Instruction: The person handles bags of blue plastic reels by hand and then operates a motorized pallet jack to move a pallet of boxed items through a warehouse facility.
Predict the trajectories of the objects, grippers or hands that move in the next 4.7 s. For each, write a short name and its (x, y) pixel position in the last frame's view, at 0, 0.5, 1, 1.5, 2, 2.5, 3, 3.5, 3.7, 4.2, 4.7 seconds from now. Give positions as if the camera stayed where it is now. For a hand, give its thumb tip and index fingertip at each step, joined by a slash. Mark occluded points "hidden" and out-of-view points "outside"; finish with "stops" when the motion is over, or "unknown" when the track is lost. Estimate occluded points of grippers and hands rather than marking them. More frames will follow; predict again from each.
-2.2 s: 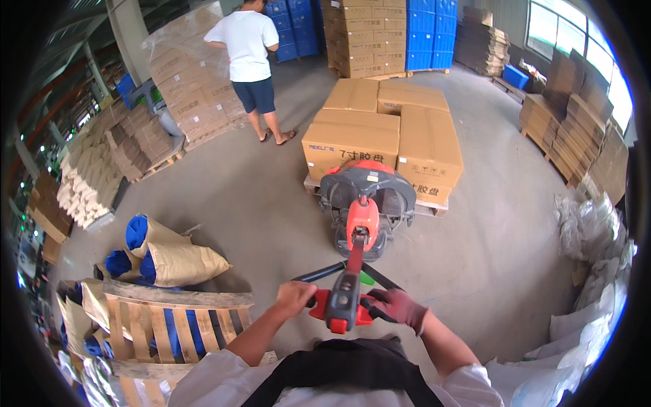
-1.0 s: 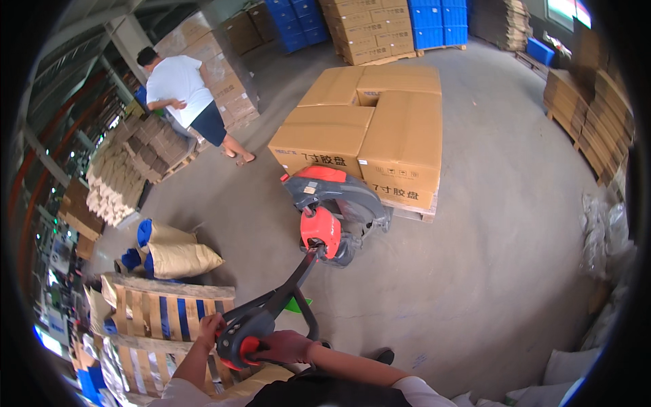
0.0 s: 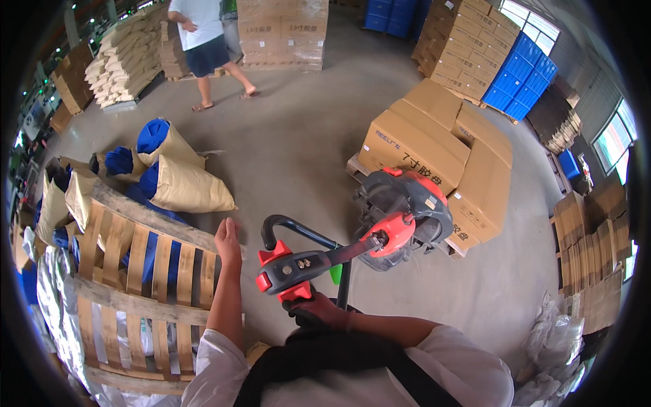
red and black electric pallet jack: (392, 232) (373, 201) (375, 208) (404, 234) (411, 236) (419, 205) (427, 155) (425, 146) (428, 147) (418, 130) (400, 112)
wooden pallet loaded with cardboard boxes: (442, 158) (418, 127) (418, 133) (457, 164) (464, 168) (467, 159) (473, 130) (479, 127) (484, 136) (480, 129) (463, 115)
left hand: (230, 219)/(239, 230) (279, 193)/(284, 191) (294, 269)/(304, 267) (361, 356)/(360, 346) (390, 357)/(386, 348) (429, 307)/(423, 300) (454, 229)/(448, 226) (457, 231)/(451, 228) (454, 233)/(448, 230) (432, 192)/(426, 190) (408, 173)/(404, 171)
right hand: (291, 307)/(288, 304) (268, 266)/(269, 268) (319, 319)/(314, 319) (401, 370)/(398, 369) (424, 364)/(426, 358) (458, 309)/(453, 303) (475, 229)/(469, 228) (472, 228)/(468, 226) (471, 230)/(467, 226) (450, 198)/(446, 194) (432, 187)/(429, 187)

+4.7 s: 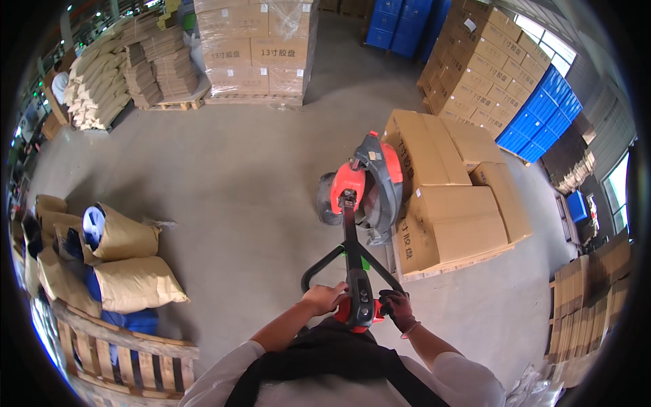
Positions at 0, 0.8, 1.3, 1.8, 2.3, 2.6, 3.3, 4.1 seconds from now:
red and black electric pallet jack: (353, 190) (345, 127) (333, 97) (330, 57) (360, 62) (378, 64) (404, 62) (384, 61)
wooden pallet loaded with cardboard boxes: (453, 191) (427, 134) (385, 87) (363, 44) (395, 54) (409, 61) (447, 74) (428, 64)
left hand: (346, 297)/(344, 288) (305, 172)/(306, 169) (300, 105)/(306, 104) (317, 50)/(323, 53) (342, 38)/(350, 49) (366, 39)/(371, 49) (389, 52)/(389, 57) (389, 59)/(388, 65)
right hand: (386, 301)/(382, 299) (339, 204)/(342, 202) (331, 159)/(328, 166) (303, 73)/(303, 80) (347, 67)/(346, 77) (361, 67)/(360, 75) (369, 41)/(370, 48) (369, 53)/(366, 58)

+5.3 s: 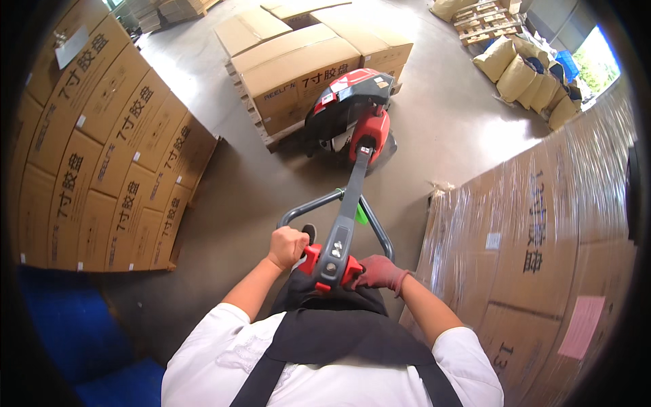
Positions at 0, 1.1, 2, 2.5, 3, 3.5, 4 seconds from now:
red and black electric pallet jack: (364, 134) (329, 188) (302, 262) (301, 316) (299, 374) (264, 406) outside
wooden pallet loaded with cardboard boxes: (310, 63) (269, 105) (243, 181) (244, 263) (255, 355) (232, 403) outside
left hand: (307, 236)/(302, 245) (258, 252)/(262, 257) (256, 321)/(257, 320) (270, 357)/(268, 355) (267, 395)/(264, 390) outside/(227, 401) outside
right hand: (349, 286)/(354, 272) (304, 301)/(310, 299) (295, 361)/(304, 353) (307, 381)/(313, 373) outside/(304, 404) outside outside

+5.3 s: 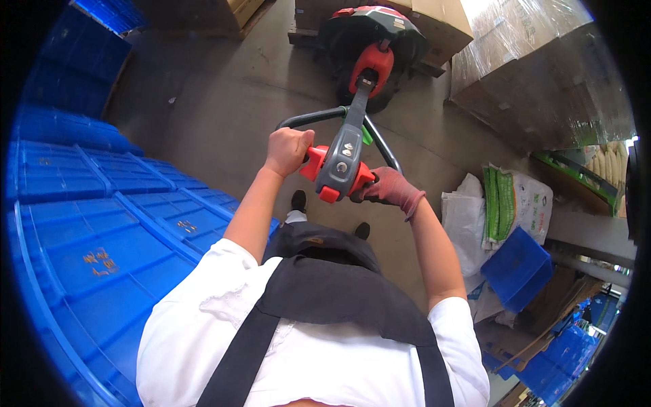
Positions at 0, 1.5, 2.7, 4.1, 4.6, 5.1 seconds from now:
red and black electric pallet jack: (370, 71) (461, 281) (527, 292) outside outside outside
wooden pallet loaded with cardboard boxes: (392, 15) (537, 242) (600, 228) outside hidden outside
left hand: (312, 133)/(306, 150) (428, 348)/(415, 346) (487, 357)/(472, 353) outside outside outside
right hand: (357, 198)/(359, 188) (459, 336)/(456, 323) (510, 333)/(505, 320) outside outside outside

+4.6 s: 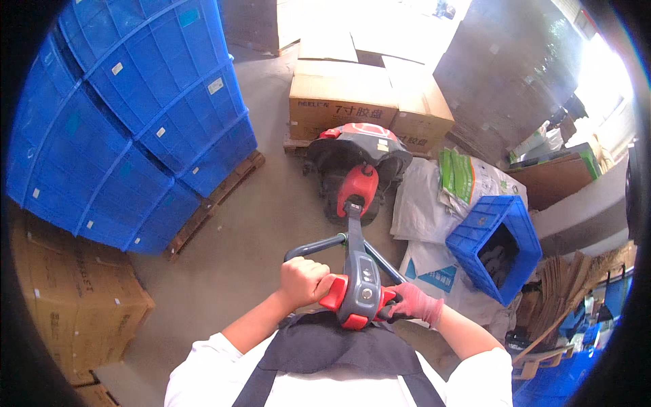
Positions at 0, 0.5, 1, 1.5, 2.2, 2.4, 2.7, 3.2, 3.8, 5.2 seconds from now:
red and black electric pallet jack: (357, 188) (343, 183) (368, 182) (389, 185) (381, 149) (371, 137) (356, 116) (334, 73) (309, 66) (313, 45)
wooden pallet loaded with cardboard boxes: (364, 92) (349, 84) (378, 88) (402, 95) (398, 82) (390, 74) (382, 64) (368, 46) (338, 39) (336, 29)
left hand: (337, 277)/(320, 280) (323, 285)/(311, 287) (374, 307)/(364, 314) (409, 305)/(396, 314) (435, 234)/(425, 250) (438, 216)/(430, 231) (421, 186)/(414, 201) (321, 115)/(316, 127) (288, 114)/(283, 119) (264, 50)/(260, 58)
right hand: (385, 316)/(377, 294) (370, 319)/(364, 309) (424, 311)/(420, 308) (455, 295)/(454, 298) (460, 223)/(457, 225) (459, 206)/(451, 205) (442, 182)/(436, 181) (355, 126)/(356, 126) (315, 113)/(322, 125) (279, 52)/(282, 60)

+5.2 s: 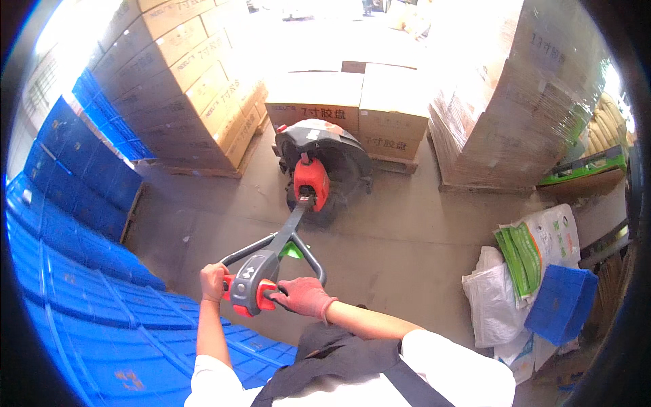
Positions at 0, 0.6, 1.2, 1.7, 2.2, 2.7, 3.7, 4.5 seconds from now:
red and black electric pallet jack: (312, 183) (271, 157) (253, 154) (284, 129) (333, 111) (339, 107) (341, 57) (360, 37)
wooden pallet loaded with cardboard boxes: (348, 107) (290, 79) (269, 79) (295, 61) (346, 51) (351, 52) (351, 25) (366, 13)
left hand: (221, 268)/(225, 276) (174, 195)/(175, 199) (173, 164)/(176, 168) (211, 167)/(211, 173) (317, 204)/(312, 215) (347, 203)/(343, 213) (292, 85)/(286, 92) (330, 58)/(325, 64)
right hand: (272, 295)/(284, 293) (181, 238)/(186, 244) (177, 201)/(173, 217) (231, 199)/(234, 207) (366, 204)/(368, 217) (388, 202)/(396, 213) (319, 91)/(320, 103) (353, 64)/(354, 70)

